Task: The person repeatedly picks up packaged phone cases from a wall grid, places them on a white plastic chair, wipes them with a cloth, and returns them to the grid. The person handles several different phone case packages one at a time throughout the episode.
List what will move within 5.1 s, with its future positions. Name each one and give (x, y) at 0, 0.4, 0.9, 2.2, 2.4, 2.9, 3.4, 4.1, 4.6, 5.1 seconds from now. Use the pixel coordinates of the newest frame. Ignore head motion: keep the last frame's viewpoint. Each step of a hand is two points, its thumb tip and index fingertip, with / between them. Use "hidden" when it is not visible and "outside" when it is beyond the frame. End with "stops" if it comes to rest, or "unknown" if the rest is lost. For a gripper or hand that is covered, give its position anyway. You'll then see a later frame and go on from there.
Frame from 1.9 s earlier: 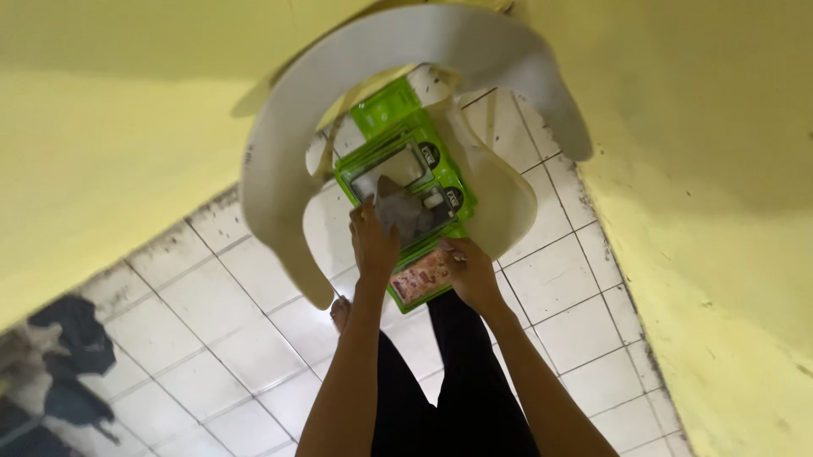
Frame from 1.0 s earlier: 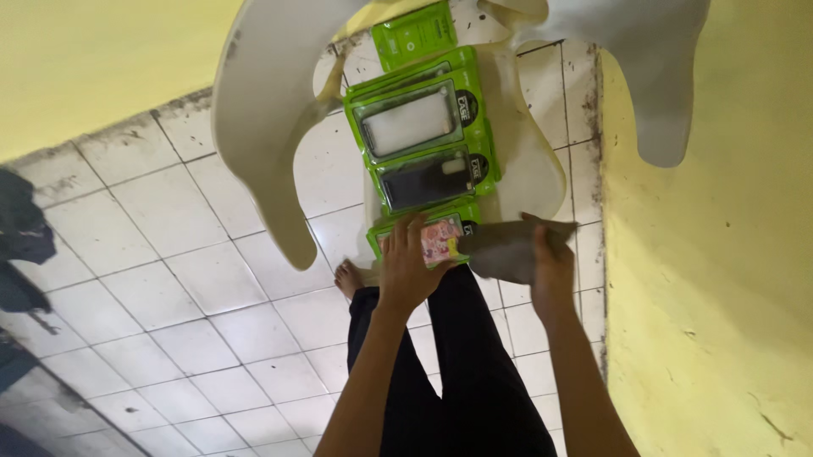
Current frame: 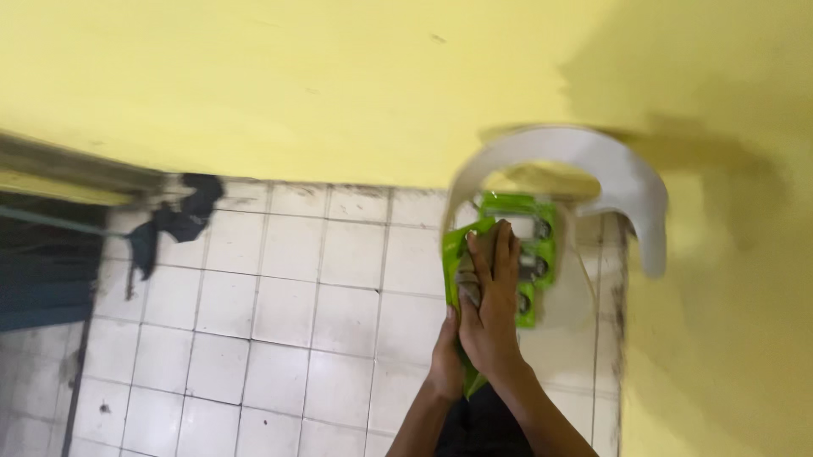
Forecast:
grey-brown wiping cloth: (486, 256) (92, 393) outside (391, 395) (382, 383) (474, 387) (501, 306) (476, 299) (476, 333) hidden
pink Hello Kitty phone case in green package: (465, 298) (256, 353) outside (406, 374) (381, 354) (440, 361) (462, 356) (461, 379) (354, 367) (77, 405)
left hand: (450, 312)/(480, 294) (190, 384)/(237, 320) outside/(114, 451) (355, 398)/(389, 352) (354, 380)/(382, 326) (412, 363)/(437, 338) (451, 361)/(445, 347) (443, 369)/(445, 360) (306, 390)/(313, 366) outside/(23, 453)
right hand: (460, 281)/(468, 233) (140, 397)/(104, 352) outside (387, 412)/(369, 342) (383, 411)/(361, 360) (475, 440)/(450, 401) (499, 313)/(496, 302) (476, 333)/(479, 322) (378, 347)/(395, 362) (92, 375)/(128, 384)

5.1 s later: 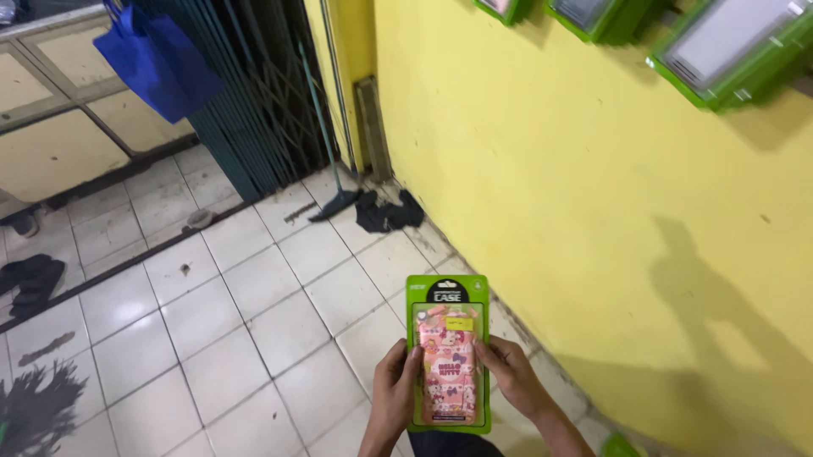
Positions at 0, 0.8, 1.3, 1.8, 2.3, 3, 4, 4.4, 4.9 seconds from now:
pink Hello Kitty phone case in green package: (447, 354) (392, 149) outside outside outside outside hidden hidden hidden
left hand: (419, 351)/(429, 358) (371, 146)/(378, 150) outside outside outside outside (426, 309)/(444, 319) outside outside
right hand: (476, 347)/(469, 366) (400, 142)/(406, 120) outside outside outside outside (381, 403)/(404, 418) outside outside

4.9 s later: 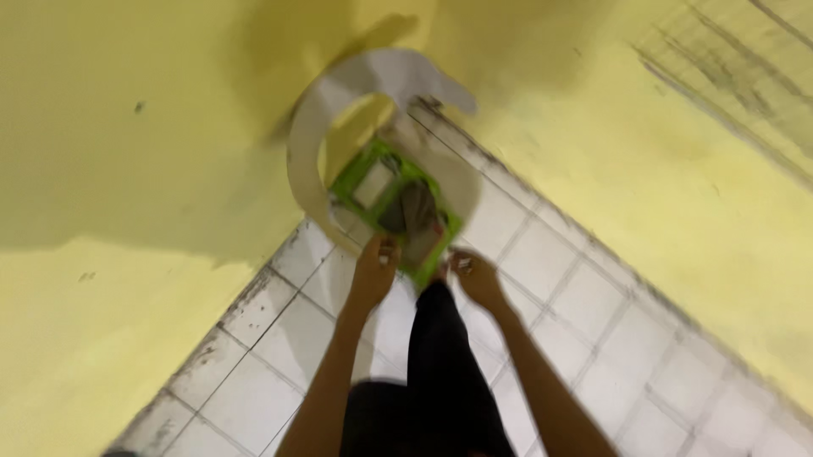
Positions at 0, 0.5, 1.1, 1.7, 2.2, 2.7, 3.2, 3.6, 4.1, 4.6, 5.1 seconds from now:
grey-brown wiping cloth: (417, 206) (443, 215) (466, 196) (453, 180) (381, 334) (373, 391) (268, 293) outside (343, 191) (443, 199) (418, 213)
clear phone case in green package: (371, 182) (403, 192) (411, 188) (446, 241) (237, 304) (338, 356) (335, 346) (266, 336) (394, 309) (433, 286) (446, 286)
left hand: (401, 259)/(395, 247) (412, 222)/(383, 191) (412, 209)/(395, 199) (426, 260)/(455, 240) (205, 364)/(230, 305) (306, 411)/(318, 314) (280, 405)/(305, 326) (197, 409)/(208, 323) (394, 349)/(362, 285) (425, 299)/(412, 283) (446, 296)/(425, 288)
right hand: (453, 270)/(454, 260) (434, 229)/(457, 202) (468, 208)/(475, 189) (438, 205)/(421, 165) (407, 371)/(366, 352) outside/(346, 394) (227, 405)/(151, 310) outside (357, 223)/(359, 210) (446, 203)/(456, 201) (435, 227)/(428, 208)

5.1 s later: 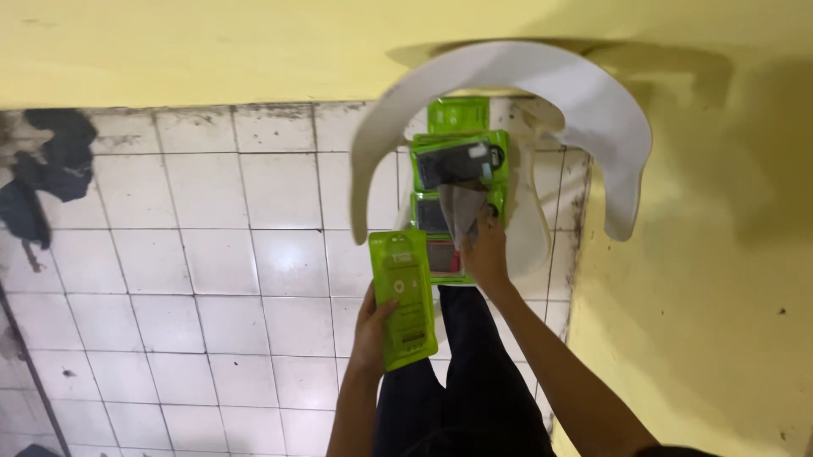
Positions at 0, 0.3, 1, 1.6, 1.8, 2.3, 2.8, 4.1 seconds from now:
grey-brown wiping cloth: (462, 209) (531, 216) stops
clear phone case in green package: (403, 298) (358, 301) outside outside outside outside hidden hidden
left hand: (394, 304)/(390, 273) (383, 331)/(345, 284) outside outside outside outside unknown
right hand: (460, 233)/(475, 212) (384, 300)/(380, 294) outside outside outside outside unknown

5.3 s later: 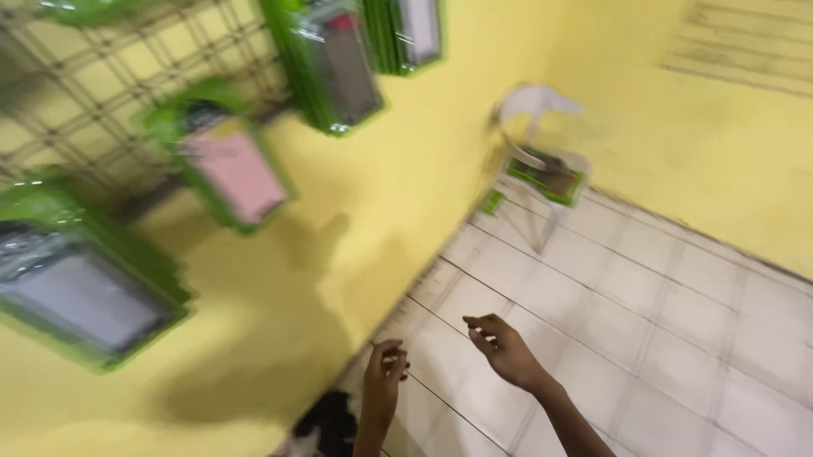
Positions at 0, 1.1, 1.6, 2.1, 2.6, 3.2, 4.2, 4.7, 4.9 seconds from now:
grey-brown wiping cloth: (549, 169) (549, 169) (549, 169) (535, 165) (600, 161) (598, 113) (623, 30) (607, 25) (609, 10)
black phone case in green package: hidden (515, 191) (515, 191) (515, 191) (542, 189) (562, 163) (602, 98) (592, 67) (594, 60)
left hand: (404, 357)/(402, 345) (568, 180)/(563, 177) (554, 170)/(543, 161) (544, 171)/(535, 166) (546, 175)/(534, 164) (570, 134)/(553, 137) (611, 63)/(612, 68) (575, 39)/(600, 34) (587, 30)/(600, 26)
right hand: (472, 332)/(465, 321) (650, 158)/(645, 157) (568, 155)/(563, 149) (547, 167)/(540, 158) (605, 157)/(603, 158) (598, 114)/(602, 108) (617, 54)/(614, 46) (600, 49)/(602, 22) (603, 30)/(608, 2)

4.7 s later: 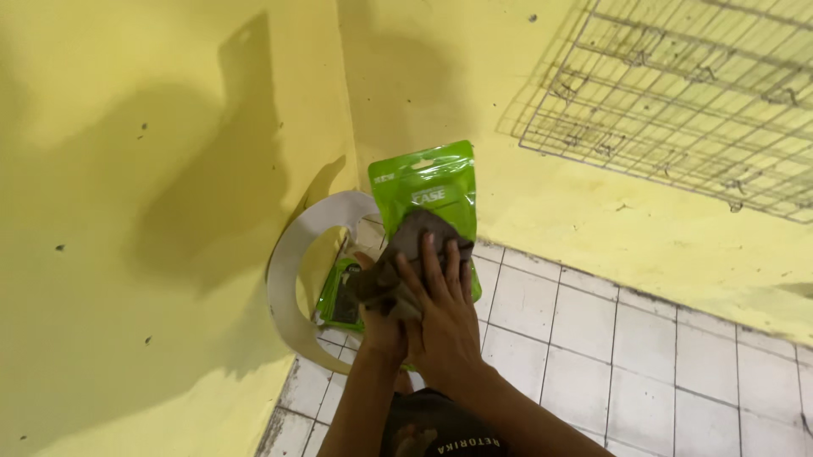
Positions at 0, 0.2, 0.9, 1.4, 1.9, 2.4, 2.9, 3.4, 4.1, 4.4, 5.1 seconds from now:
grey-brown wiping cloth: (413, 260) (407, 251) (381, 230) (433, 268) (422, 274) (422, 274) hidden hidden hidden hidden hidden
black phone case in green package: (427, 241) (422, 249) (419, 333) (433, 351) (429, 373) outside outside outside outside hidden hidden
left hand: (360, 260)/(417, 234) (368, 279)/(407, 240) (392, 352)/(388, 326) (421, 339)/(418, 336) (453, 361)/(418, 374) outside outside outside unknown
right hand: (406, 311)/(403, 253) (401, 290)/(400, 234) (394, 232)/(395, 236) (430, 268)/(432, 265) (428, 339)/(428, 347) outside outside outside unknown

